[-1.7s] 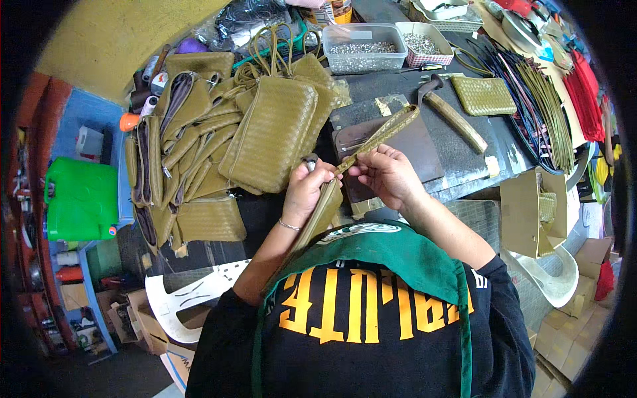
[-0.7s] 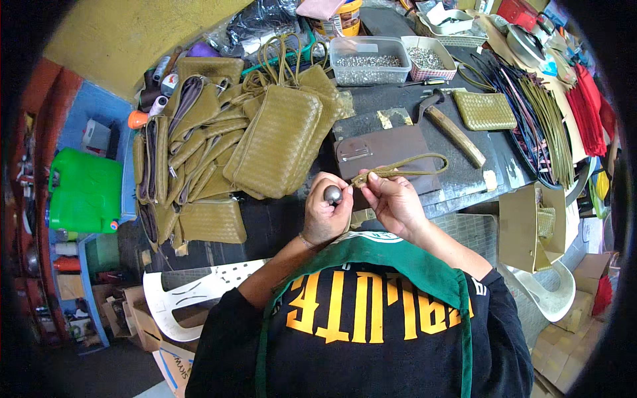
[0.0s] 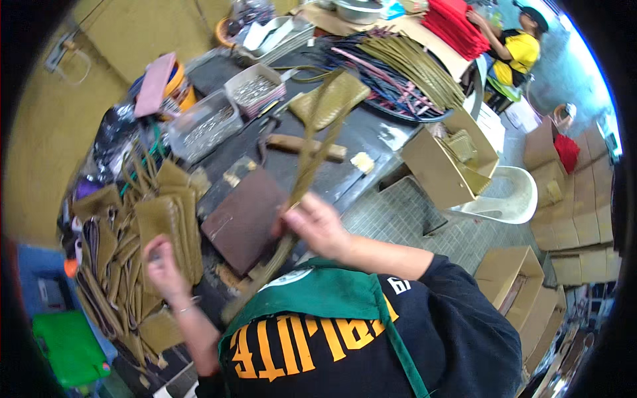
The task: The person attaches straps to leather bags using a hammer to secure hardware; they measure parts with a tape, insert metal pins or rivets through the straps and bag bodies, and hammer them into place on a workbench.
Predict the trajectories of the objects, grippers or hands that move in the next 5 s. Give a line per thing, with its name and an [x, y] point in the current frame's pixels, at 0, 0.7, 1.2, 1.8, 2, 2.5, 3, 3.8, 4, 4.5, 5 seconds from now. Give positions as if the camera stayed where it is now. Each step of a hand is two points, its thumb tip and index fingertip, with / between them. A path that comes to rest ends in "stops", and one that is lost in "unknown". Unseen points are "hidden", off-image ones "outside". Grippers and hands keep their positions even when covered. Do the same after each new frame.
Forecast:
metal rivet setter punch: [155, 257] [146, 258] [170, 268] [204, 280] [218, 284] [212, 263] [219, 264] [222, 250] [223, 252] [224, 251] [216, 241]
olive woven pouch with wrist strap: [159, 231] [171, 246] [154, 259] [229, 292] [227, 279] [226, 300] stops
left hand: [167, 245]/[163, 242] [159, 248]/[152, 262] [192, 251]/[185, 247] [220, 295]/[220, 292] [250, 294]/[241, 292] [229, 273]/[218, 266] [235, 278]/[216, 275] [231, 252]/[225, 248] [231, 252]/[226, 249] [232, 252]/[225, 250] [226, 245]/[225, 239]
right hand: [292, 212]/[283, 211] [445, 110]/[452, 110] [175, 219]/[186, 207] [198, 174]/[198, 185] [228, 153]/[240, 180] [250, 151]/[255, 179] [266, 207]/[270, 201] [258, 237]/[244, 238] [257, 238]/[243, 238] [251, 245]/[239, 244] [250, 243]/[241, 241]

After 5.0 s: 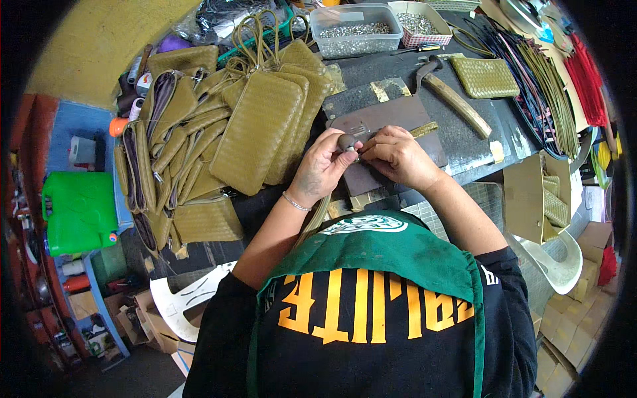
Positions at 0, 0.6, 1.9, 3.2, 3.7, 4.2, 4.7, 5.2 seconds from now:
cobbler's hammer with wooden handle: [452, 100] [452, 100] [582, 91] [455, 76] [439, 87] [447, 98] stops
metal rivet setter punch: [347, 143] [355, 148] [360, 152] [343, 146] [329, 159] [324, 174] [317, 175] [325, 182]
olive woven pouch with wrist strap: [317, 216] [323, 212] [325, 217] [330, 206] [323, 216] [326, 226] stops
left hand: [358, 153]/[357, 147] [365, 159]/[361, 149] [368, 161]/[363, 149] [347, 146]/[349, 143] [343, 166]/[332, 156] [346, 177]/[339, 178] [341, 175]/[336, 175] [338, 173]/[333, 176]
right hand: [374, 164]/[369, 157] [411, 127]/[408, 114] [535, 175]/[520, 119] [464, 96]/[468, 73] [449, 104]/[451, 82] [368, 154]/[362, 161] [363, 150]/[361, 159] [353, 159]/[355, 169]

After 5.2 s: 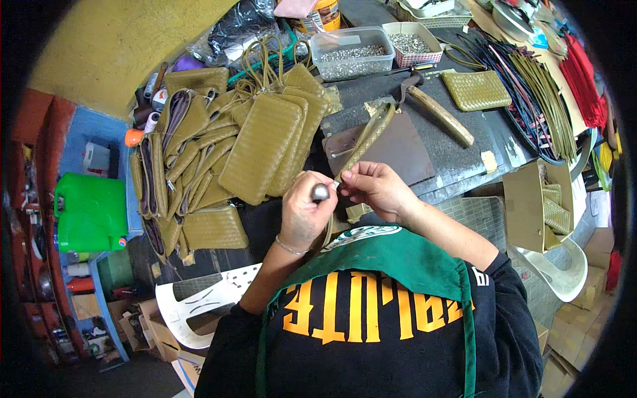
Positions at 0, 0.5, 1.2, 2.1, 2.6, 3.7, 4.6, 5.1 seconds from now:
metal rivet setter punch: [320, 193] [340, 204] [331, 204] [235, 123] [255, 131] hidden [326, 175] [328, 176]
olive woven pouch with wrist strap: [324, 231] [283, 211] [294, 211] [600, 184] hidden hidden hidden hidden
olive woven pouch with wrist strap: [261, 148] [261, 148] [261, 148] [261, 148] [286, 148] [260, 226] [316, 222] [312, 224]
left hand: [331, 185]/[327, 187] [341, 190]/[335, 193] [339, 186]/[331, 195] [249, 130]/[234, 132] [273, 137]/[257, 135] [319, 200]/[316, 199] [346, 187]/[326, 183] [346, 185]/[322, 186]
right hand: [345, 172]/[347, 181] [351, 170]/[351, 177] [356, 165]/[346, 168] unknown

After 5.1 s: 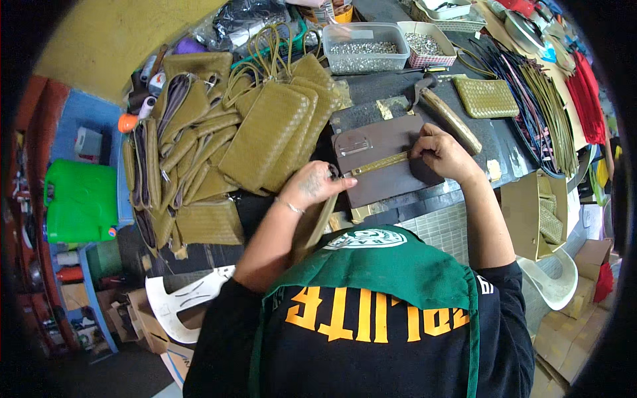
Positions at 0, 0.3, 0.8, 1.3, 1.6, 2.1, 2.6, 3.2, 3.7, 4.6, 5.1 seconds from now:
metal rivet setter punch: [333, 172] [345, 173] [344, 174] [341, 167] [343, 151] [358, 163] [355, 161] [360, 159] [353, 153] [355, 168] [357, 162]
olive woven pouch with wrist strap: [314, 221] [320, 227] [321, 226] [322, 223] [324, 221] [323, 226] [325, 224] [328, 223] [316, 225] [308, 225] [308, 222]
left hand: [353, 183]/[326, 182] [354, 173]/[349, 165] [351, 178]/[352, 172] [351, 177]/[350, 169] [346, 151]/[352, 153] [369, 175]/[365, 166] [366, 173]/[363, 164] [370, 173]/[365, 164] [360, 160]/[361, 154] [363, 181]/[363, 171] [365, 176]/[363, 169]
right hand: [427, 155]/[417, 152] [427, 157]/[421, 155] [374, 182]/[368, 170] [375, 178]/[370, 170] [378, 178]/[370, 169] [377, 178]/[369, 170] [388, 177]/[376, 164] [440, 125]/[445, 103] [351, 229]/[336, 217] [384, 177]/[378, 161] [375, 180]/[371, 172]

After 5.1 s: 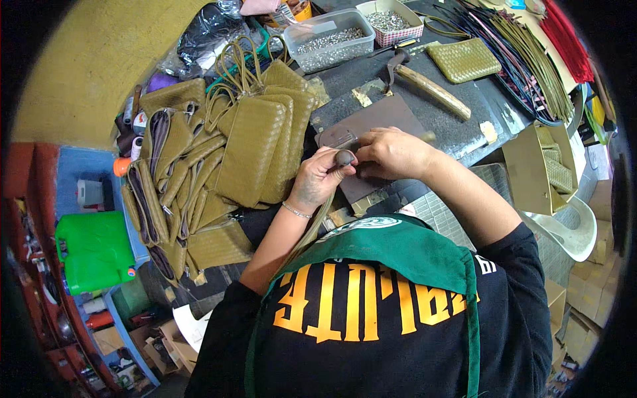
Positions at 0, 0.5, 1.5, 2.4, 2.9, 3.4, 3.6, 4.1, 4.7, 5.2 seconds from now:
metal rivet setter punch: [344, 158] [350, 158] hidden hidden [403, 114] [361, 135] [357, 136] [345, 159] [348, 157] [346, 153]
olive woven pouch with wrist strap: [312, 227] [313, 230] [316, 241] [311, 235] [313, 234] [313, 236] [313, 237] [315, 233] [312, 235] [314, 230]
left hand: [355, 170]/[353, 163] [359, 170]/[358, 162] [347, 184]/[337, 179] [343, 171]/[341, 163] [344, 170]/[341, 161] [344, 169]/[343, 162] [343, 169]/[343, 162] [348, 168]/[342, 159] [355, 173]/[347, 158] [353, 165]/[348, 155]
right hand: [368, 171]/[362, 164] [373, 166]/[362, 158] [375, 165]/[353, 157] [378, 150]/[361, 146] [396, 120]/[388, 100] [355, 147]/[350, 128] [351, 147]/[346, 128] [346, 170]/[336, 149] [346, 171]/[337, 149] [385, 133]/[376, 80]

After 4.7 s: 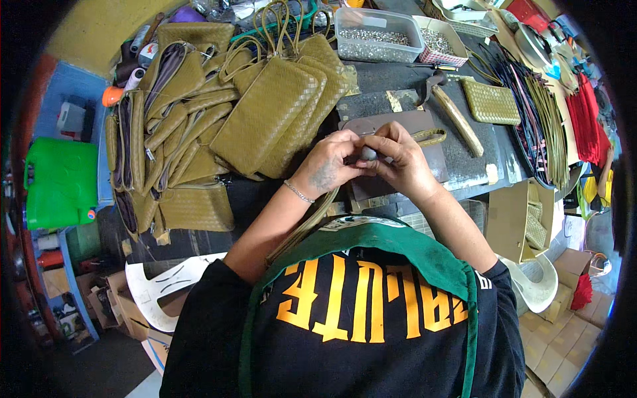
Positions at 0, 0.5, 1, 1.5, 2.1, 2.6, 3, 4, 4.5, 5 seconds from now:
cobbler's hammer with wooden handle: [455, 116] [455, 116] [455, 116] [455, 116] [486, 80] [541, 107] [443, 138] [462, 94] [454, 111] [454, 111]
metal rivet setter punch: [367, 153] [365, 149] [360, 152] [362, 151] [367, 151] [368, 150] [366, 150] [329, 128] [329, 151] [317, 142]
olive woven pouch with wrist strap: [307, 221] [310, 216] [312, 214] [315, 215] [316, 216] [318, 217] [321, 213] [326, 203] [310, 218] [307, 230]
left hand: [367, 171]/[365, 154] [368, 162]/[367, 151] [365, 161]/[364, 151] [367, 161]/[366, 146] [371, 162]/[368, 149] [373, 165]/[369, 147] [375, 164]/[369, 151] [345, 135]/[345, 136] [339, 163]/[334, 153] [339, 149]/[330, 148]
right hand: [363, 167]/[362, 143] [409, 143]/[419, 92] [398, 135]/[394, 110] [379, 155]/[376, 133] [477, 106]/[481, 99] [504, 168]/[510, 135] [449, 178]/[461, 152] [470, 120]/[477, 97] [403, 139]/[398, 109] [364, 157]/[365, 141]

